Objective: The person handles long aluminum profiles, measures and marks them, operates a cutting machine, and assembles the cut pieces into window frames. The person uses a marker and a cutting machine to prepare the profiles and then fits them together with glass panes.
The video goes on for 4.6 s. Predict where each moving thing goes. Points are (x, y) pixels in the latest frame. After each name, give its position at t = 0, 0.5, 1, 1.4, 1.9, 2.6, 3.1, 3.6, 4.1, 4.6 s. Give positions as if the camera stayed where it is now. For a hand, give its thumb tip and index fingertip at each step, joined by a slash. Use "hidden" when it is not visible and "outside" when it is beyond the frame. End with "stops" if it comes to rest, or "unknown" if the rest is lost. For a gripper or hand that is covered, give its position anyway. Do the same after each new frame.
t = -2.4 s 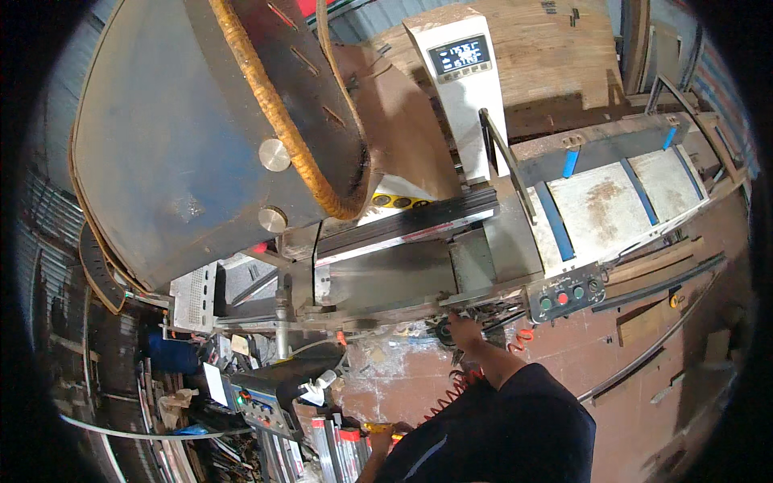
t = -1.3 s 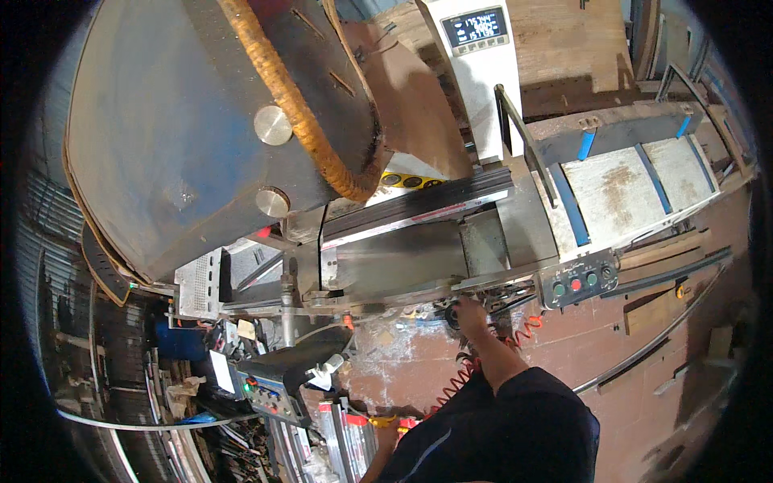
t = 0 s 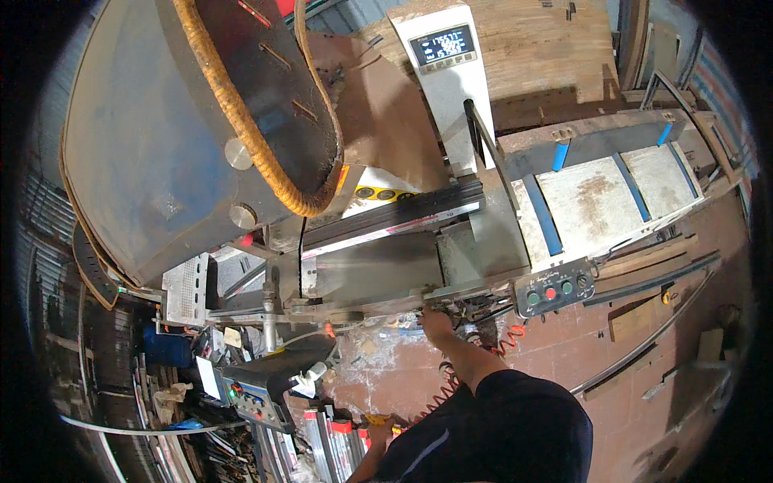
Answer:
yellow-handled screwdriver: (377, 419) (376, 414) (374, 406) (368, 409) (372, 413) (367, 413) (366, 413) (369, 412) (375, 403) (370, 417)
left hand: (394, 419)/(389, 419) (392, 414)/(387, 413) (387, 404)/(384, 403) (384, 408)/(380, 405) (387, 411)/(382, 410) (385, 414)/(380, 412) (384, 413)/(378, 409) (386, 412)/(381, 410) (390, 404)/(385, 401) (387, 412)/(384, 413)
right hand: (418, 320)/(427, 312) (433, 318)/(438, 311) (436, 320)/(442, 311) (426, 328)/(427, 321) (433, 330)/(433, 325) (427, 318)/(430, 313) (426, 318)/(428, 313) (427, 331)/(428, 325) (426, 331)/(427, 326) (420, 319)/(424, 318)

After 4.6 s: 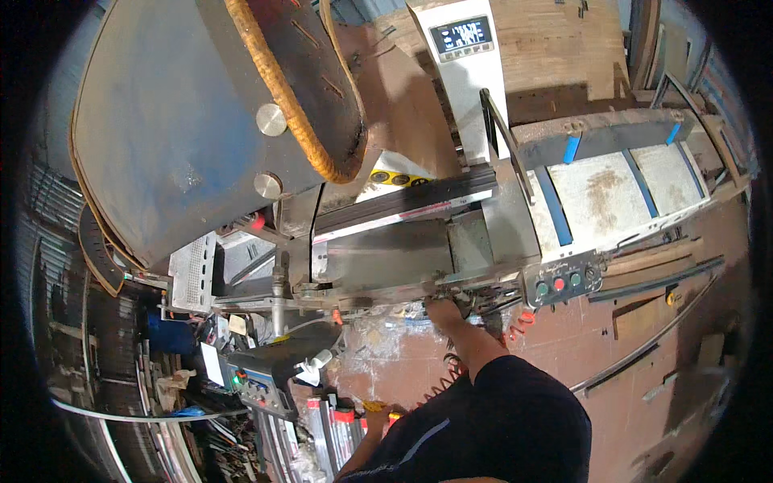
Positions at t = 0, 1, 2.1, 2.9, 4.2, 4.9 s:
yellow-handled screwdriver: (374, 406) (376, 415) (377, 410) (377, 419) (389, 362) (387, 365)
left hand: (392, 401)/(388, 402) (394, 416)/(390, 414) (392, 407)/(397, 411) (395, 417)/(396, 416) (404, 366)/(399, 367) (406, 369)/(404, 369)
right hand: (428, 308)/(432, 307) (430, 312)/(432, 309) (432, 312)/(431, 306) (440, 306)/(438, 299) (526, 308)/(545, 287) (522, 304)/(547, 282)

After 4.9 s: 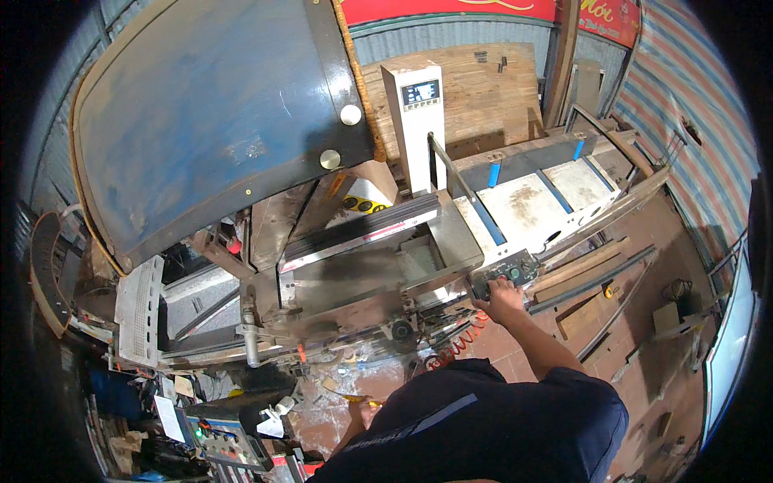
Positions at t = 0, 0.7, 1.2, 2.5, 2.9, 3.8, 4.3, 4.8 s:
yellow-handled screwdriver: (355, 398) (356, 399) (360, 400) (353, 441) (354, 452) (350, 434) (353, 382) (371, 365)
left hand: (375, 399)/(372, 400) (379, 402)/(376, 403) (388, 405)/(382, 406) (373, 438)/(375, 440) (373, 440)/(373, 441) (369, 432)/(369, 433) (370, 383)/(366, 382) (389, 368)/(380, 358)
right hand: (474, 305)/(491, 284) (480, 306)/(491, 284) (479, 306)/(489, 286) (406, 343)/(406, 335) (396, 332)/(401, 327) (397, 337)/(403, 327) (511, 318)/(515, 320) (522, 263)/(532, 267)

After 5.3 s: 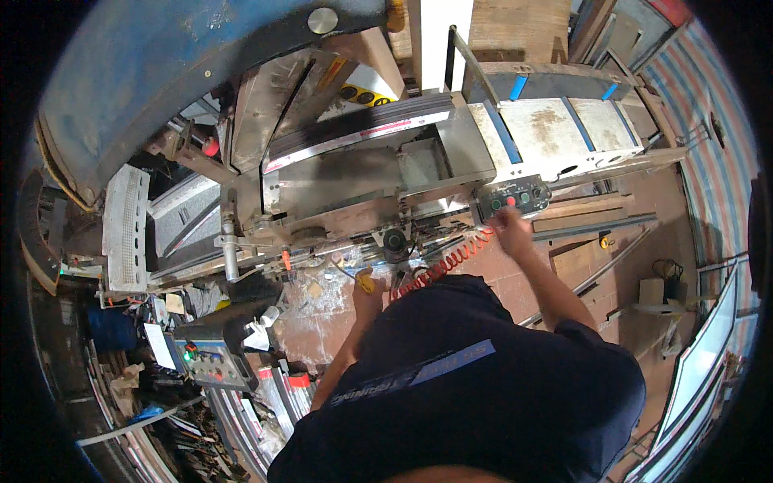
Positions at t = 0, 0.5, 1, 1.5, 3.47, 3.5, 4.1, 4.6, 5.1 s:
short dark aluminum profile with white label film: (356, 128) (356, 128) (356, 128) (356, 128) (255, 271) (252, 276) (435, 289) (439, 280) (453, 275)
yellow-handled screwdriver: (364, 281) (396, 247) (533, 284) (558, 241) (613, 210) (610, 209) (580, 176) (584, 174) (577, 175)
left hand: (382, 279)/(372, 270) (422, 258)/(408, 237) (381, 274)/(375, 240) (415, 202)/(411, 166) (313, 276)/(251, 260) (317, 282)/(259, 272) (486, 279)/(459, 262) (488, 276)/(463, 262) (500, 265)/(481, 257)
right hand: (489, 222)/(497, 215) (405, 266)/(393, 236) (530, 304)/(523, 294) (519, 253)/(537, 243) (600, 213)/(598, 218) (599, 212)/(597, 216) (572, 174)/(583, 185) (574, 177)/(588, 182) (567, 180)/(584, 182)

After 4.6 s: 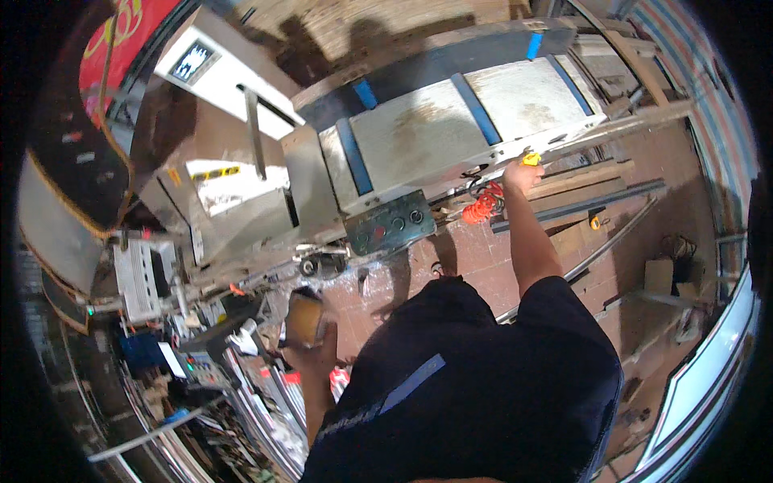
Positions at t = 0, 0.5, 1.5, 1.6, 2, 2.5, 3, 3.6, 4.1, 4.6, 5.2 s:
short dark aluminum profile with white label film: (303, 319) (319, 313) (284, 358) (281, 367) (289, 389) (300, 418) (249, 426) (211, 394) (205, 386) (195, 408) (191, 395)
left hand: (328, 324)/(297, 313) (344, 312)/(327, 303) (268, 375)/(264, 383) (264, 391)/(265, 395) (281, 423)/(288, 424) (316, 452)/(320, 447) (273, 458)/(275, 454) (206, 418)/(213, 419) (205, 401)/(209, 400) (201, 411)/(209, 409) (216, 416)/(217, 414)
right hand: (516, 166)/(537, 168) (511, 168)/(536, 166) (424, 241)/(419, 220) (403, 263)/(393, 246) (320, 342)/(298, 324) (281, 382)/(254, 362) (222, 393)/(208, 383) (195, 348)/(200, 338) (192, 358)/(194, 348) (182, 410)/(182, 396) (180, 390)/(177, 380)

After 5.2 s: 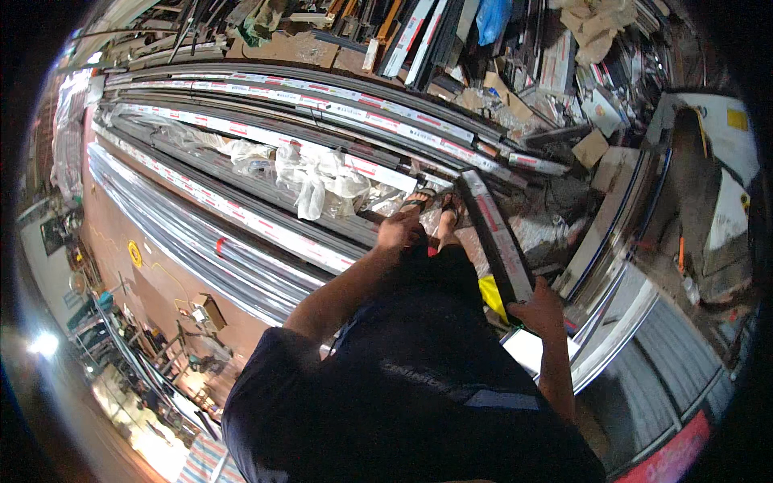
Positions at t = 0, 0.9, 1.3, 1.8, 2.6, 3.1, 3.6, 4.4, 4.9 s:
short dark aluminum profile with white label film: (496, 239) (343, 166) (331, 148) (336, 157) (395, 113) (452, 134) (521, 149) (521, 125) (521, 125)
left hand: (415, 221)/(419, 222) (371, 202)/(374, 205) (356, 167)/(345, 168) (368, 151)/(356, 146) (371, 154)/(364, 147) (367, 142)/(364, 137) (373, 142)/(369, 136) (372, 146)/(368, 139) (371, 153)/(367, 146)
right hand: (512, 308)/(537, 284) (430, 181)/(440, 154) (399, 154)/(400, 130) (394, 148)/(390, 124) (436, 120)/(434, 97) (476, 160)/(482, 144) (534, 149)/(536, 151) (406, 130)/(405, 115) (413, 131)/(413, 121)

